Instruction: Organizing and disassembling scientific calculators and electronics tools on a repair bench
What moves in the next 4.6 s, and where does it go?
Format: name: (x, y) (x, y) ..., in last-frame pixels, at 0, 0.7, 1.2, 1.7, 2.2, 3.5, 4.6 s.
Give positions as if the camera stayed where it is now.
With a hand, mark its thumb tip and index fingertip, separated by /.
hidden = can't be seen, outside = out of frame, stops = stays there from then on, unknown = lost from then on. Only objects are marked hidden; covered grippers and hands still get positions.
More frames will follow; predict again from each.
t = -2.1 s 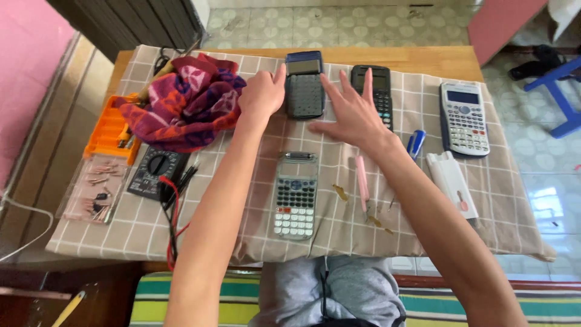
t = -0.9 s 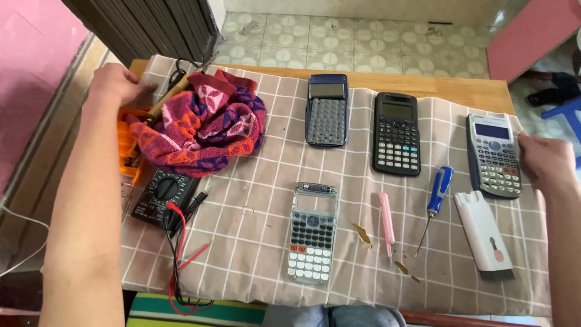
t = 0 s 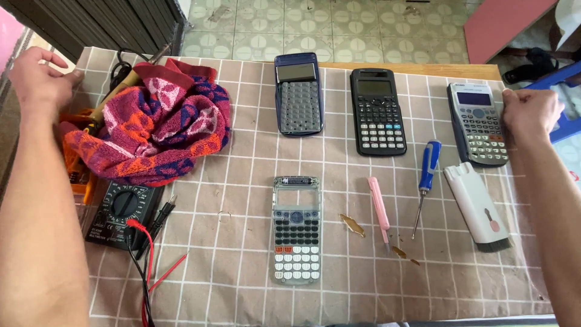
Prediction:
beige checked tablecloth: (286, 186) (289, 188) (289, 190) (291, 191) (292, 191) (297, 205) (297, 205)
opened dark blue calculator: (299, 94) (299, 94) (299, 94) (299, 94) (299, 94) (324, 115) (371, 133)
black scientific calculator: (379, 112) (379, 112) (379, 112) (379, 112) (379, 112) (385, 125) (448, 164)
left hand: (81, 73)/(65, 68) (77, 72)/(55, 60) (74, 69)/(50, 57) (76, 69)/(56, 65) (54, 52)/(43, 58) (354, 104)/(320, 75) (333, 169)/(305, 133)
right hand: (507, 89)/(505, 101) (515, 90)/(508, 87) (517, 83)/(510, 89) (528, 81)/(517, 87) (517, 80)/(519, 85) (356, 115)/(399, 79) (458, 134)/(511, 118)

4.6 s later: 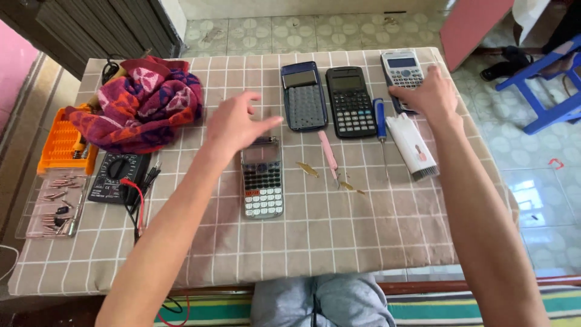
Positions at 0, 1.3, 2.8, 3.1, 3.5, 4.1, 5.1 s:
silver scientific calculator: (405, 78) (423, 93) (423, 93) (423, 93) (423, 93) (418, 93) (415, 98)
blue-handled screwdriver: (382, 134) hidden (388, 185) (406, 193) (419, 167) (437, 100) (330, 87)
white cleaning brush: (412, 147) (412, 147) (412, 147) (412, 147) (418, 153) (414, 197) (414, 197)
left hand: (283, 119)/(262, 98) (341, 142)/(338, 102) (361, 146)/(358, 87) (367, 146)/(365, 87) (368, 146)/(365, 87) (378, 147)/(370, 86) (294, 87)/(290, 101)
right hand: (388, 89)/(429, 73) (344, 127)/(362, 93) (398, 200)/(402, 198) (411, 196)/(412, 205) (410, 176)/(432, 152) (405, 118)/(432, 108) (313, 91)/(335, 101)

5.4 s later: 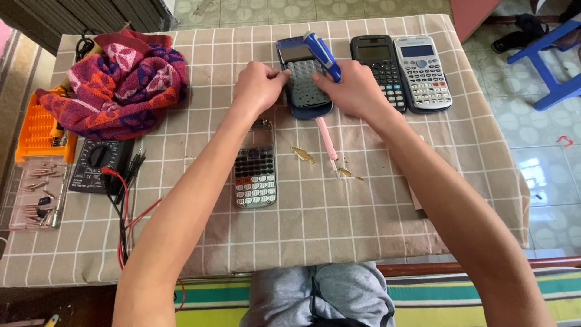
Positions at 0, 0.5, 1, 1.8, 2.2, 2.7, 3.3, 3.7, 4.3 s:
opened dark blue calculator: (304, 77) (312, 78) (323, 69) (322, 72) (323, 76) (325, 81) stops
calculator front shell: (255, 164) (255, 164) (255, 164) (255, 164) (255, 164) (255, 164) (264, 161) (272, 163) (275, 158)
blue-handled screwdriver: (331, 70) (342, 66) (345, 53) (328, 25) (325, 33) (329, 46) (375, 111) (333, 134) (373, 147)
pink craft knife: (328, 143) (328, 143) (328, 143) (328, 143) (328, 143) (328, 143) (328, 143) (321, 141) (348, 170)
left hand: (289, 70)/(285, 92) (300, 75)/(298, 90) (309, 63)/(304, 70) (322, 119)/(307, 86) (311, 118)/(296, 85) (240, 141)/(228, 128) (253, 150)/(237, 129) (281, 169)/(250, 129) (271, 132)/(266, 117)
right hand: (314, 74)/(339, 86) (322, 71)/(346, 84) (330, 48)/(346, 73) (302, 45)/(332, 36) (297, 68)/(330, 50) (302, 82)/(332, 72) (353, 126)/(360, 132) (317, 152)/(338, 149) (353, 155)/(376, 160)

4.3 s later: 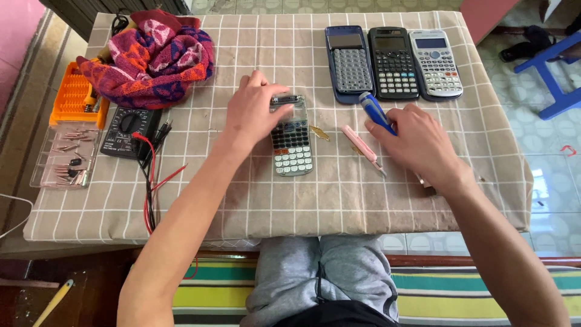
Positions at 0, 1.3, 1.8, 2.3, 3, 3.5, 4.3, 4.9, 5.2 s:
calculator front shell: (291, 135) (283, 117) (283, 98) (287, 89) (269, 84) (268, 117) (281, 133) (310, 130) (308, 117)
blue-handled screwdriver: (387, 126) (364, 133) stops
left hand: (291, 107)/(286, 95) (258, 91)/(253, 83) (258, 78)/(248, 95) (254, 69)/(225, 86) (232, 63)/(200, 84) (241, 89)/(200, 106) (249, 104)/(248, 97) (280, 120)/(295, 126) (297, 126)/(295, 115)
right hand: (369, 128)/(389, 136) (294, 158)/(318, 132) (323, 109)/(323, 106) (315, 77)/(325, 101) (313, 55)/(323, 68) (284, 62)/(291, 44) (293, 93)/(280, 97) (301, 161)/(328, 110) (303, 147)/(331, 96)

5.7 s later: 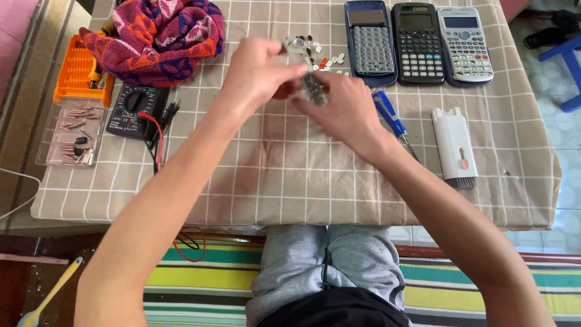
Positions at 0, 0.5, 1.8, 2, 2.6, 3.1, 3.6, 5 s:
calculator front shell: (306, 74) (327, 85) (324, 78) (324, 77) (346, 61) (348, 88) (313, 131) (317, 161)
left hand: (307, 70)/(303, 70) (300, 68)/(296, 77) (305, 58)/(302, 70) (305, 67)/(303, 72) (313, 101)/(306, 99) (294, 52)/(302, 63) (279, 104)/(293, 95) (297, 112)/(303, 145)
right hand: (292, 96)/(308, 88) (331, 70)/(329, 68) (340, 60)/(340, 57) (341, 58)/(341, 50) (363, 48)/(360, 39) (363, 75)/(359, 71) (308, 157)/(311, 145) (305, 123)/(304, 98)

